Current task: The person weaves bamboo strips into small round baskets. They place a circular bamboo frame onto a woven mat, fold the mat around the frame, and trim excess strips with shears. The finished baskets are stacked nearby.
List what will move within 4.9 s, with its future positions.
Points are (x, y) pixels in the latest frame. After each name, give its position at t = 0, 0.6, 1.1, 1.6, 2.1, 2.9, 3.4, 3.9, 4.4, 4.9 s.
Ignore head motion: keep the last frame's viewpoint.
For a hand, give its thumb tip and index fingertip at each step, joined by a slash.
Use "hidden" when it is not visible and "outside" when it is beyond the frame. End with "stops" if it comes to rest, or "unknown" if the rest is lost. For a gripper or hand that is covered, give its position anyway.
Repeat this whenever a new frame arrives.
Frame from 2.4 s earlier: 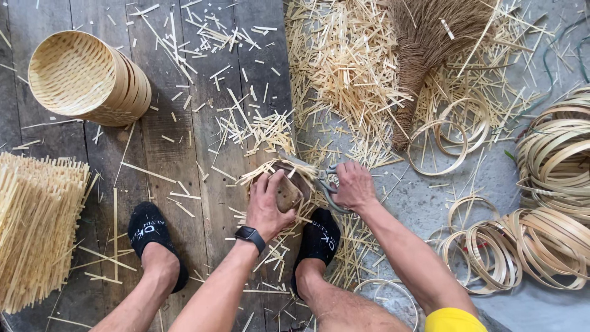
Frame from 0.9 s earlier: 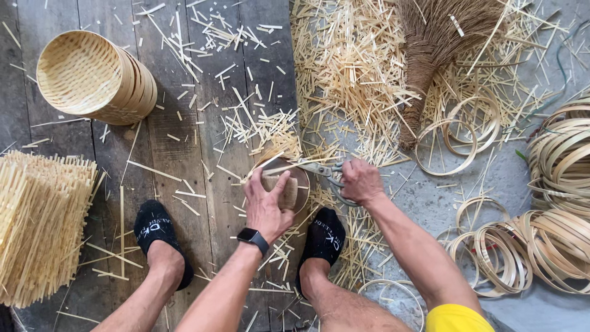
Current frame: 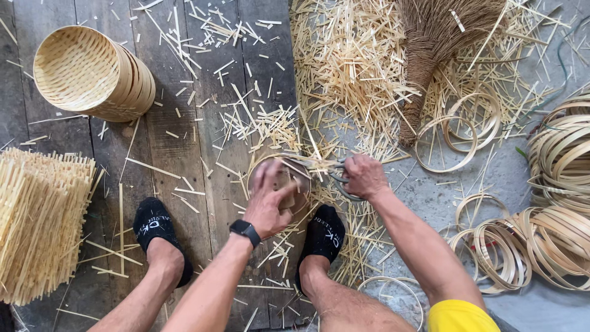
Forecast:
metal shears: (326, 170) (327, 168) (328, 167) (360, 162) stops
round wooden mold with block handle: (283, 184) (285, 183) (286, 183) (281, 195) (284, 199) (278, 196) (277, 194) (285, 194) (301, 193) (299, 216)
small round woven basket: (280, 184) (282, 183) (283, 184) (280, 194) (285, 197) (278, 196) (277, 195) (270, 188) (262, 186) (237, 182)
left hand: (287, 210)/(297, 184) (292, 202)/(284, 163) (286, 207)/(296, 169) (274, 178)/(251, 167) (280, 166)/(273, 162) (252, 193)/(248, 191) (266, 213)/(268, 210) (265, 197)/(260, 182) (234, 165)/(246, 179) (274, 196)/(259, 175)
right hand: (347, 170)/(352, 167) (352, 172)/(354, 170) (342, 175)/(349, 168) (358, 179)/(373, 167) (305, 182)/(307, 182) (305, 194)/(306, 193) (301, 199)/(300, 201) (301, 198)/(310, 173) (310, 196)/(308, 175) (314, 223)/(309, 197)

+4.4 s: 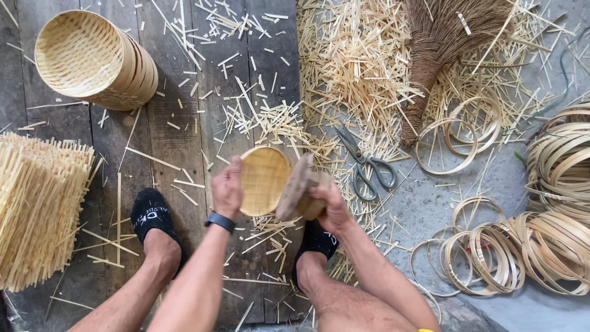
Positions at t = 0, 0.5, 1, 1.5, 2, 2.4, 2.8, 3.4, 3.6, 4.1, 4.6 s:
round wooden mold with block handle: (301, 189) (299, 212) (298, 211) (300, 208) (293, 204) (256, 182) (254, 186) stops
small round woven basket: (263, 181) (237, 176) (59, 39) (54, 35) (49, 41) (49, 41) (49, 41) (94, 54) (97, 57) (106, 55) (114, 56)
left hand: (236, 159)/(246, 174) (273, 192)/(259, 170) (103, 86)/(112, 82) (98, 77)/(100, 70) (126, 88)/(103, 67) (229, 170)/(232, 166) (65, 81)/(43, 88) (68, 75)/(66, 75) (67, 73)/(70, 75) (63, 68)/(80, 78) (67, 66)/(85, 75)
right hand: (310, 193)/(308, 172) (313, 220)/(309, 194) (316, 217)/(310, 191) (318, 213)/(314, 188) (312, 206)/(306, 184) (293, 172)/(283, 179) (277, 137)/(277, 124) (132, 38)/(134, 29) (135, 39)/(138, 38) stops

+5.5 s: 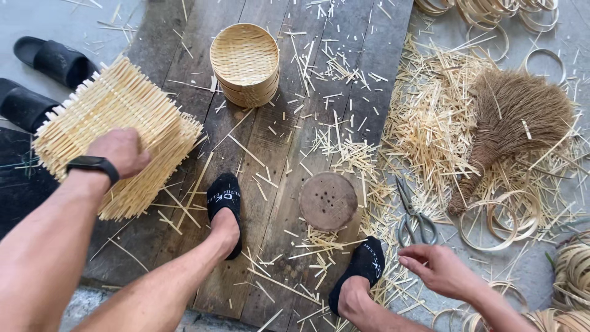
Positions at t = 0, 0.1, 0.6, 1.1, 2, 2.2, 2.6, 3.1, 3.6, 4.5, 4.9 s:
woven bamboo mat: (109, 124) (109, 124) (129, 130) (130, 128) (329, 207) (331, 205) (337, 205) (333, 199) stops
bamboo ring: (488, 226) (488, 226) (488, 226) (488, 226) (488, 226) (488, 226) (488, 226) (494, 237) (491, 286) (420, 293) (398, 311)
bamboo ring: (514, 216) (514, 216) (514, 216) (514, 216) (514, 216) (514, 216) (514, 216) (525, 230) (472, 277) (467, 287) (467, 287)
left hand: (148, 152)/(131, 147) (148, 149)/(134, 139) (161, 172)/(137, 150) (144, 165)/(127, 141) (296, 202)/(281, 191) (296, 200)/(291, 193) (295, 195)/(278, 180) (241, 191)/(219, 173) (260, 178)/(248, 167) (385, 204)/(399, 237) (379, 191)/(368, 240)
right hand: (402, 261)/(401, 254) (396, 262)/(393, 257) (369, 266)/(368, 265) (368, 264)/(367, 266) (352, 216)/(354, 211) (353, 214)/(354, 210) (415, 216)/(425, 213) (463, 253)/(504, 232) (458, 292)/(459, 293) (408, 245)/(414, 233) (384, 248)/(382, 230)

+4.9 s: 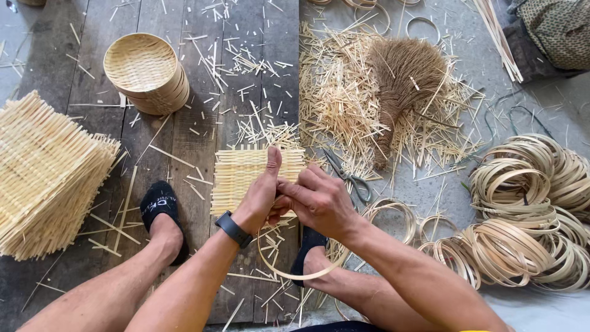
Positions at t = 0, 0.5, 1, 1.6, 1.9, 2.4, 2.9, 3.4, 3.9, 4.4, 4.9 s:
woven bamboo mat: (251, 180) (251, 180) (251, 180) (251, 180) (251, 180) (251, 180) (251, 180) (251, 180) (251, 180) (251, 180) (273, 180)
bamboo ring: (302, 242) (299, 214) (277, 192) (282, 198) (278, 194) (267, 184) (261, 189) (260, 186) (263, 188) (263, 190) (271, 181)
left hand: (270, 150)/(276, 198) (277, 155)/(285, 179) (244, 143)/(244, 161) (244, 162)/(246, 172) (243, 157)/(239, 174) (227, 154)/(231, 170) (232, 186)/(229, 180) (233, 189)/(228, 179) (237, 189)/(233, 183) (235, 184)/(231, 181) (264, 161)/(265, 158)
right hand: (286, 197)/(276, 181) (287, 177)/(292, 154) (323, 153)/(320, 182) (318, 156)/(323, 181) (318, 156)/(322, 179) (317, 158)/(301, 168) (290, 181)/(292, 178) (289, 182)/(293, 179) (292, 182)/(295, 178) (290, 183)/(294, 180) (249, 206)/(252, 166)

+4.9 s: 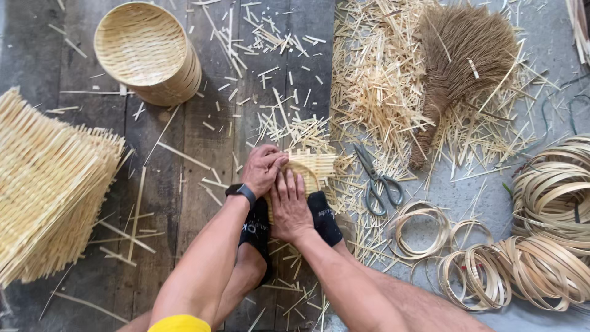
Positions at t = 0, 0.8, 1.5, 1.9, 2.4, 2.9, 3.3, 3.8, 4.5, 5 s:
woven bamboo mat: (297, 184) (281, 191) (279, 199) stops
bamboo ring: (295, 187) (281, 191) (279, 201) stops
left hand: (285, 159)/(286, 155) (279, 155)/(280, 158) outside (108, 286)/(114, 296) (107, 297)/(118, 312) (113, 292)/(126, 300) (106, 297)/(98, 320) (179, 296)/(160, 278) (154, 289)/(141, 274) (217, 221)/(197, 216)
right hand: (268, 213)/(273, 172) (290, 154)/(289, 162) (399, 183)/(413, 164) (330, 221)/(362, 202) (317, 237)/(313, 245) (318, 232)/(316, 236) (315, 235)/(320, 246) (307, 231)/(311, 233) (394, 203)/(402, 193) (325, 213)/(325, 207)

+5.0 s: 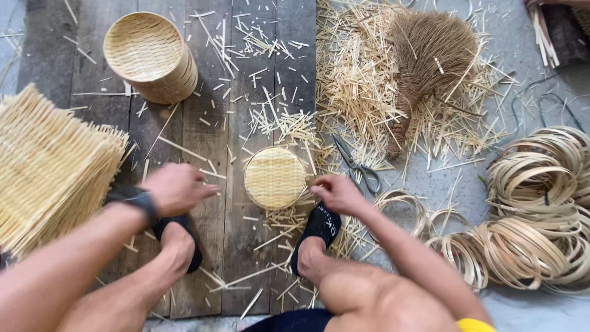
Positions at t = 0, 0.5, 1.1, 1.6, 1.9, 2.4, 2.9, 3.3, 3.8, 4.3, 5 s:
metal shears: (354, 167) (354, 167) (354, 167) (347, 164) (347, 176) (340, 185) (315, 167) (318, 160) (319, 159) (318, 158) (322, 164)
round wooden mold with block handle: hidden (284, 153) (280, 163) (276, 163) (271, 169) (276, 165) (286, 166) stops
woven bamboo mat: (275, 178) (284, 160) (278, 162) (274, 162) (268, 168) (271, 165) (283, 163) stops
bamboo ring: (275, 179) (284, 157) (278, 162) (274, 162) (268, 168) (271, 165) (282, 163) stops
left hand: (216, 190)/(199, 189) (230, 146)/(243, 155) (297, 179)/(272, 146) (283, 185)/(270, 148) (280, 186)/(275, 150) (278, 182)/(281, 148) (305, 183)/(290, 151) (303, 184)/(295, 153) (290, 193)/(300, 164) (293, 186)/(282, 147) (287, 194)/(307, 155)
right hand: (312, 189)/(314, 186) (327, 158)/(313, 156) (345, 183)/(351, 179) (345, 190)/(363, 177) (349, 200)/(355, 194) (341, 196)/(354, 196) (328, 187)/(341, 180) (331, 182)/(343, 175) (336, 178)/(345, 173) (334, 177)/(343, 175) (334, 174)/(349, 167)

